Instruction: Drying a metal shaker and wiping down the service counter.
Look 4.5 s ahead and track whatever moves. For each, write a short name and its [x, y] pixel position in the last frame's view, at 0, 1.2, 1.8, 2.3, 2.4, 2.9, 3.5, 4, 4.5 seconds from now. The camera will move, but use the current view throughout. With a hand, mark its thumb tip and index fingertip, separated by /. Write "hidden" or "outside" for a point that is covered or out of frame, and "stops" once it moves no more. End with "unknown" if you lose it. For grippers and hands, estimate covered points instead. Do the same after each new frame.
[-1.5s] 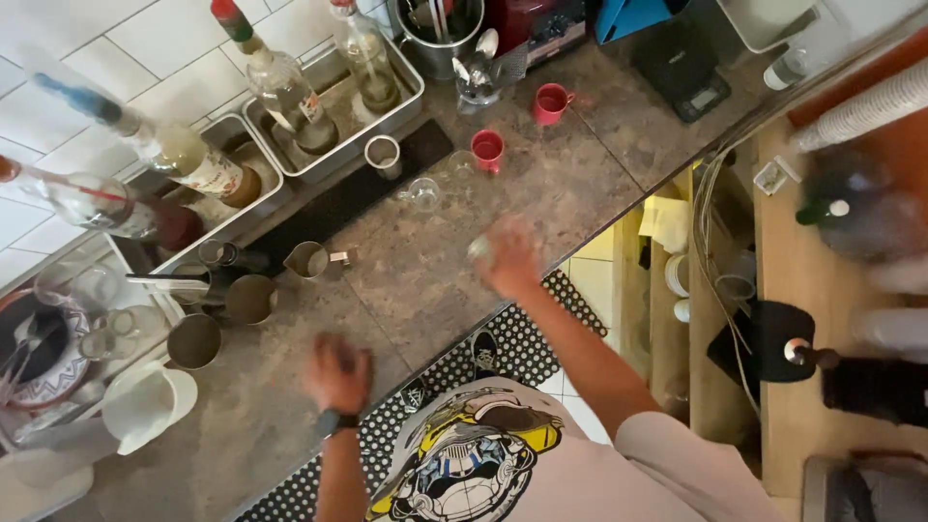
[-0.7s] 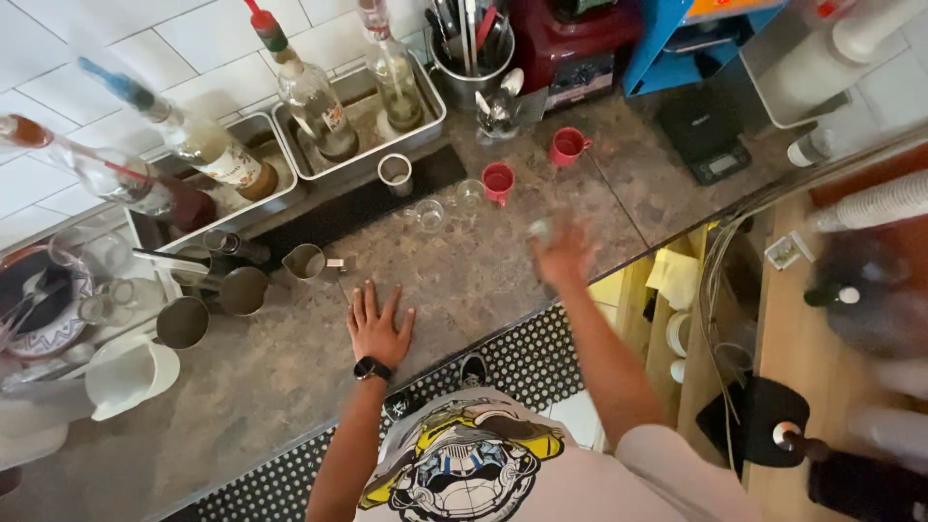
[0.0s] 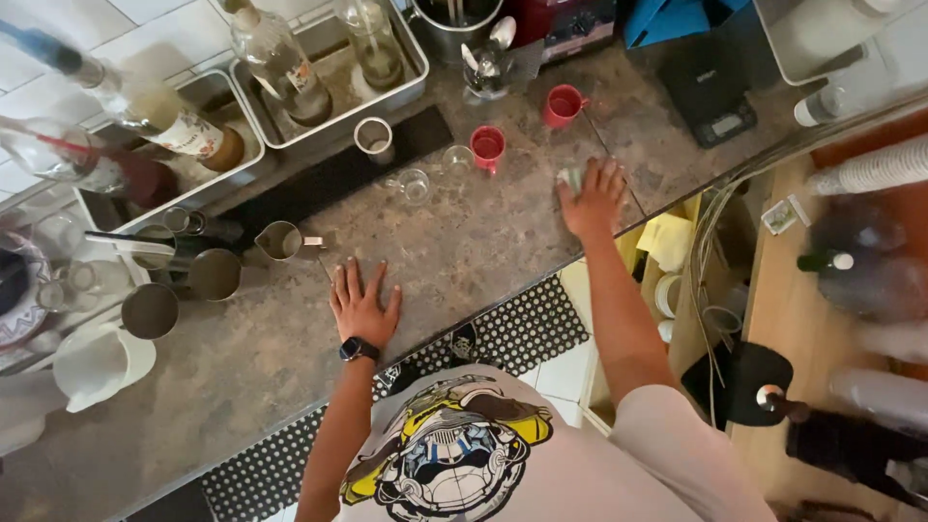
pale green folded cloth: [573, 180] [486, 262] [464, 268] [493, 226] [440, 267] [494, 250] [418, 272] [333, 344] [388, 278]
left hand: [399, 289]/[385, 263] [399, 288]/[385, 262] [400, 291]/[386, 265] [398, 290]/[382, 260] [398, 294]/[383, 265] [308, 363]/[299, 335] stops
right hand: [553, 187]/[588, 161] [480, 271]/[494, 233] [462, 278]/[479, 234] [486, 239]/[514, 201] [438, 280]/[459, 234] [475, 257]/[512, 233] [408, 282]/[426, 255] [329, 352]/[326, 309] [383, 287]/[404, 256]

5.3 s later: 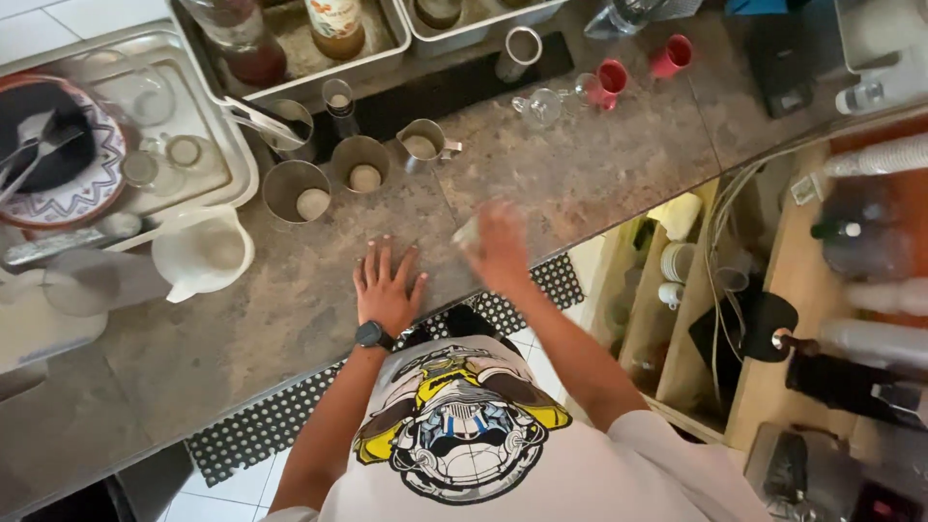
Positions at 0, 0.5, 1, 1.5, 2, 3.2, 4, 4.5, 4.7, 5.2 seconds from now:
pale green folded cloth: [470, 233] [560, 186] [489, 260] [666, 164] [631, 196] [721, 118] [697, 118] [682, 147] [683, 125] [718, 135]
left hand: [426, 276]/[416, 249] [429, 274]/[419, 249] [436, 279]/[429, 250] [474, 259]/[449, 237] [594, 207]/[582, 174] [593, 197]/[581, 167] stops
right hand: [469, 242]/[486, 206] [544, 190]/[583, 169] [477, 274]/[487, 230] [652, 168]/[682, 149] [627, 206]/[637, 173] [708, 122]/[740, 103] [686, 122]/[710, 107] [680, 146]/[693, 121] [679, 131]/[699, 106] [703, 138]/[732, 120]

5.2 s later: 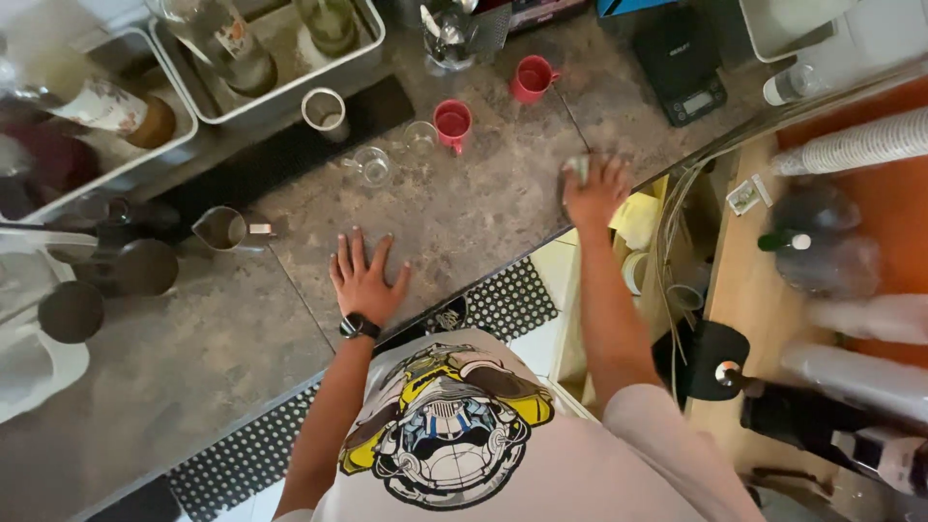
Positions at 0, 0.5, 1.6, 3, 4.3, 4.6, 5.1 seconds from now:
pale green folded cloth: [579, 168] [481, 226] [584, 142] [463, 264] [442, 281] [406, 299] [413, 269]
small clear glass cup: [371, 165] [371, 165] [371, 165] [381, 164] [426, 284] [403, 295] [389, 273]
left hand: [409, 265]/[391, 236] [409, 265]/[391, 235] [409, 271]/[392, 239] [394, 190]/[365, 137] [437, 291]/[414, 267] [384, 268]/[386, 285] [385, 281]/[367, 251]
right hand: [560, 173]/[592, 150] [483, 230]/[485, 202] [568, 151]/[591, 134] [456, 270]/[457, 244] [437, 263]/[437, 252] [395, 293]/[413, 260] [413, 253]/[423, 244]

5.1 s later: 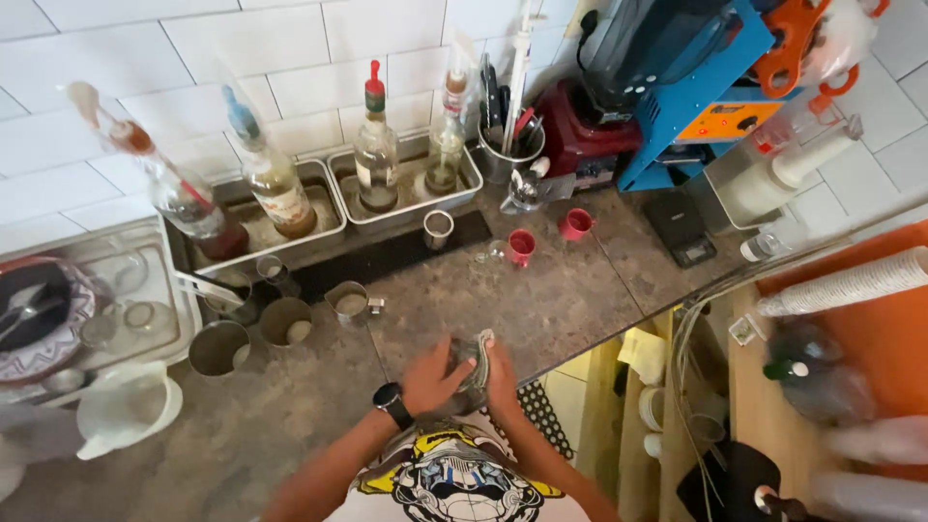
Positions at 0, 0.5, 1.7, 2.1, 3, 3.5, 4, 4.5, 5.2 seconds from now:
pale green folded cloth: [483, 358] [474, 346] [478, 313] [480, 308] [501, 328] [500, 343] [479, 356] [478, 371] [463, 380]
small clear glass cup: [464, 358] [455, 342] [460, 309] [464, 305] [482, 330] [483, 349] [464, 359] [456, 361] [442, 373]
left hand: [472, 359]/[450, 336] [461, 343]/[435, 327] [466, 302]/[444, 310] [459, 296]/[449, 303] [492, 323]/[467, 315] [495, 354]/[468, 332] [481, 367]/[447, 341] [462, 355]/[445, 350] [434, 367]/[439, 348]
right hand: [489, 340]/[489, 339] [476, 336]/[477, 323] [480, 307]/[469, 297] [473, 308]/[467, 285] [498, 325]/[491, 330] [498, 332]/[489, 333] [478, 336]/[468, 339] [471, 367]/[473, 336] [467, 376]/[463, 361]

